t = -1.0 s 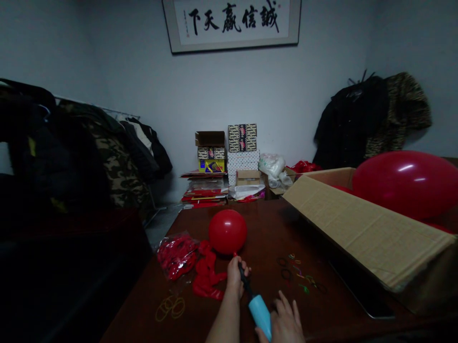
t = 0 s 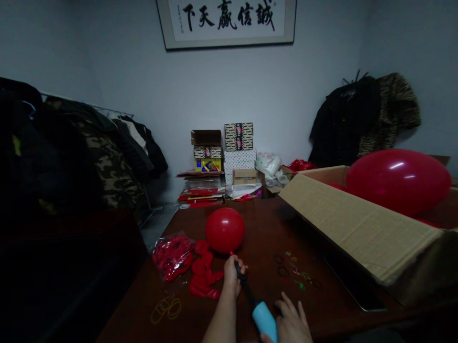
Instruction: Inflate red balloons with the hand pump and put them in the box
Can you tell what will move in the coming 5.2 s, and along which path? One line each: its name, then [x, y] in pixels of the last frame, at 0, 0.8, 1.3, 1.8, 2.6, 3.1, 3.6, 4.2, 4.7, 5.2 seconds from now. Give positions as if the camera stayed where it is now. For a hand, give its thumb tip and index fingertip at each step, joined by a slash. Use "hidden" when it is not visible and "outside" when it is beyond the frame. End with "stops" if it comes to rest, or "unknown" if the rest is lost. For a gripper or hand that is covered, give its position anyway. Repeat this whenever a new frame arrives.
blue and black hand pump: [259, 310] [255, 307] [258, 314] [254, 300] [257, 311] [259, 315] [254, 294] [251, 298] [264, 331] [260, 318]

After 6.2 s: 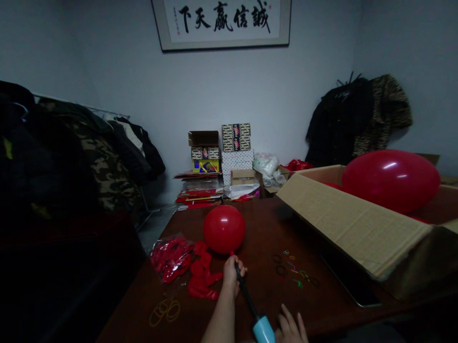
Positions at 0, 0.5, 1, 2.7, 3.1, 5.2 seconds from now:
blue and black hand pump: [259, 321] [259, 322] [253, 304] [260, 311] [244, 285] [254, 283]

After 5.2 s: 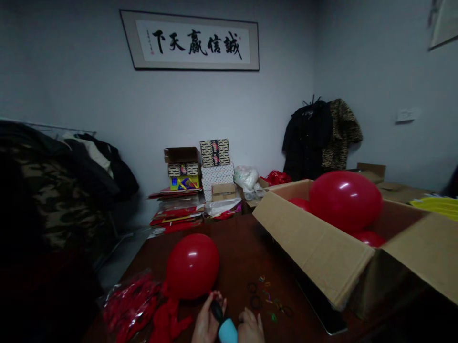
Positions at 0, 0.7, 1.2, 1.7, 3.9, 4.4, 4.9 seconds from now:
small inflated red balloon: [192, 267] [196, 264] [196, 264] [199, 264] [207, 259] [204, 260] [198, 261]
blue and black hand pump: [226, 328] [226, 333] [227, 334] [226, 337] [226, 338] outside outside
left hand: [215, 298]/[213, 294] [212, 295]/[212, 296] [209, 297]/[211, 298] [211, 295]/[212, 299] [211, 286]/[214, 298] stops
right hand: [235, 334]/[235, 329] outside/[236, 337] outside/[237, 339] outside/[237, 339] unknown

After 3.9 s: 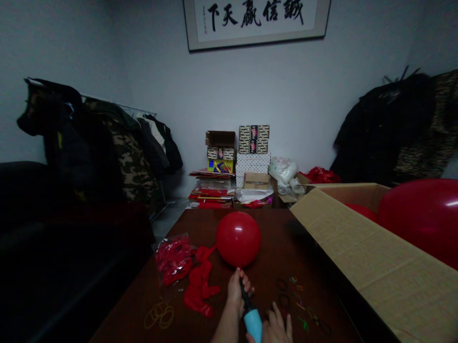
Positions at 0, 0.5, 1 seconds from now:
blue and black hand pump: [251, 317] outside outside

